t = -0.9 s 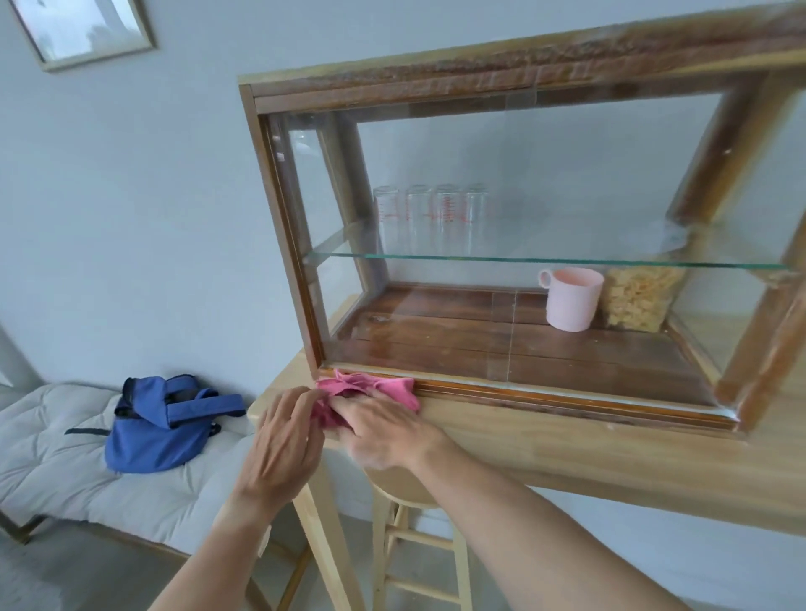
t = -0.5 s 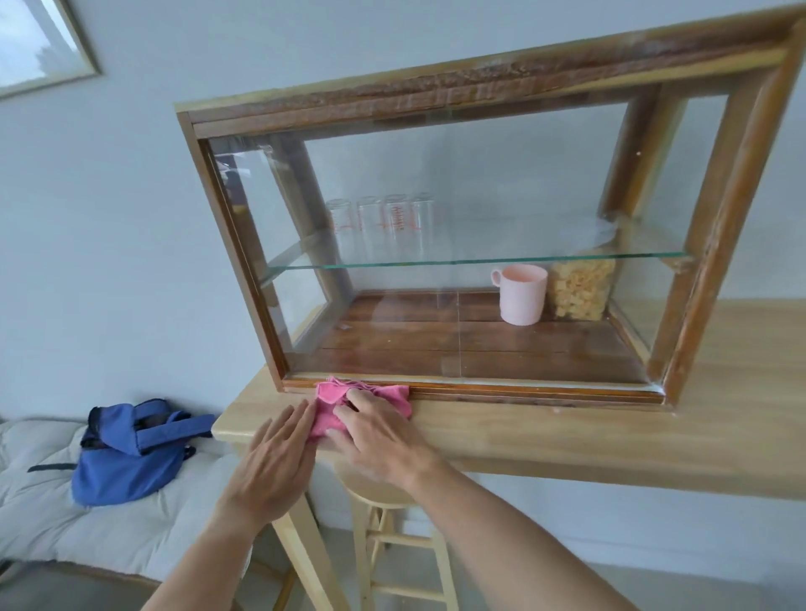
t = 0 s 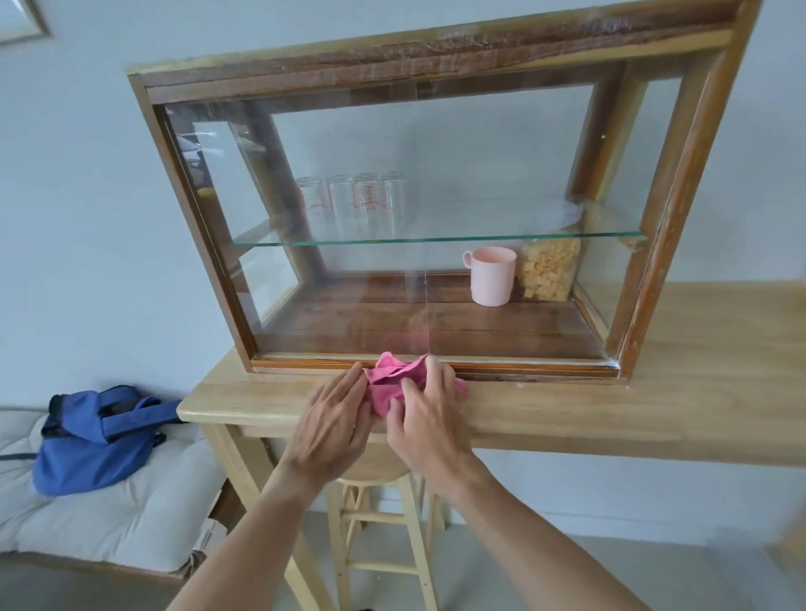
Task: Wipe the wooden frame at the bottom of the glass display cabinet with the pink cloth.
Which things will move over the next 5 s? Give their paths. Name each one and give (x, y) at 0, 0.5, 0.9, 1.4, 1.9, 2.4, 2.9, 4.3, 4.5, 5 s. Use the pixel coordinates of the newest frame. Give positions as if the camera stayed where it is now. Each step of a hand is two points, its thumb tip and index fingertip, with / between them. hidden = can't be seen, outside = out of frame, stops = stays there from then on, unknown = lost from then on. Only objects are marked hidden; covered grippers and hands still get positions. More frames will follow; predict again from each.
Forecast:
pink cloth: (401, 382) (377, 398) (473, 402) (652, 404) (494, 401) (297, 393) (320, 405) (716, 428) (710, 421) (701, 425)
left hand: (367, 401)/(367, 376) (358, 410)/(357, 372) (457, 417)/(447, 389) (650, 420)/(626, 388) (480, 424)/(474, 396) (273, 408)/(276, 373) (299, 416)/(298, 400) (687, 454)/(683, 431) (678, 450)/(691, 418) (644, 435)/(651, 395)
right hand: (403, 399)/(411, 398) (389, 423)/(404, 393) (482, 420)/(492, 401) (676, 425)/(667, 419) (511, 414)/(512, 389) (298, 410)/(320, 383) (374, 403)/(352, 394) (775, 477)/(764, 444) (805, 440)/(786, 446) (773, 433)/(765, 442)

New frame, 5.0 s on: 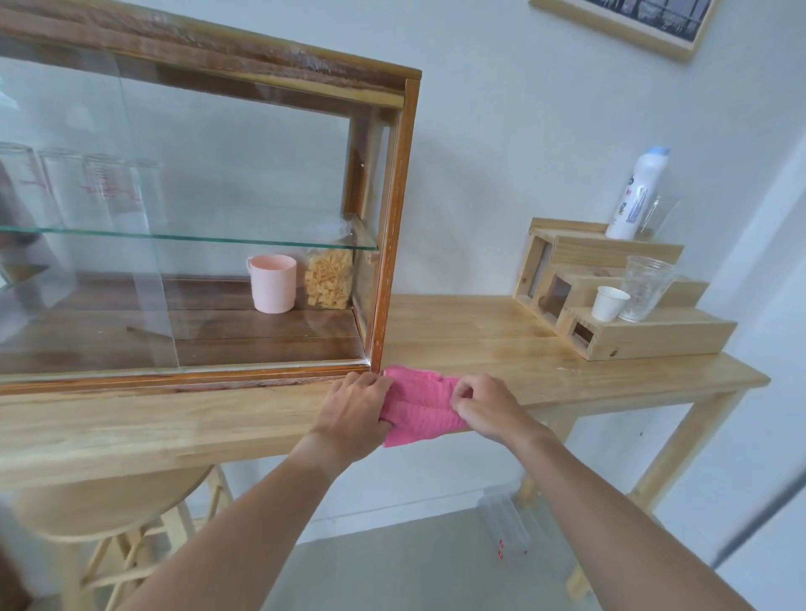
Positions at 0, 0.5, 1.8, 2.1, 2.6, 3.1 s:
pink cloth: (419, 404) (427, 406) (432, 384) (430, 377) (436, 371) (431, 376)
left hand: (378, 419)/(389, 385) (385, 468)/(389, 406) (447, 414)/(413, 364) (426, 391)/(411, 359) (431, 401)/(416, 373) (418, 426)/(406, 397)
right hand: (461, 404)/(457, 411) (437, 446)/(465, 409) (458, 419)/(450, 370) (449, 385)/(448, 364) (452, 392)/(459, 358) (455, 404)/(446, 376)

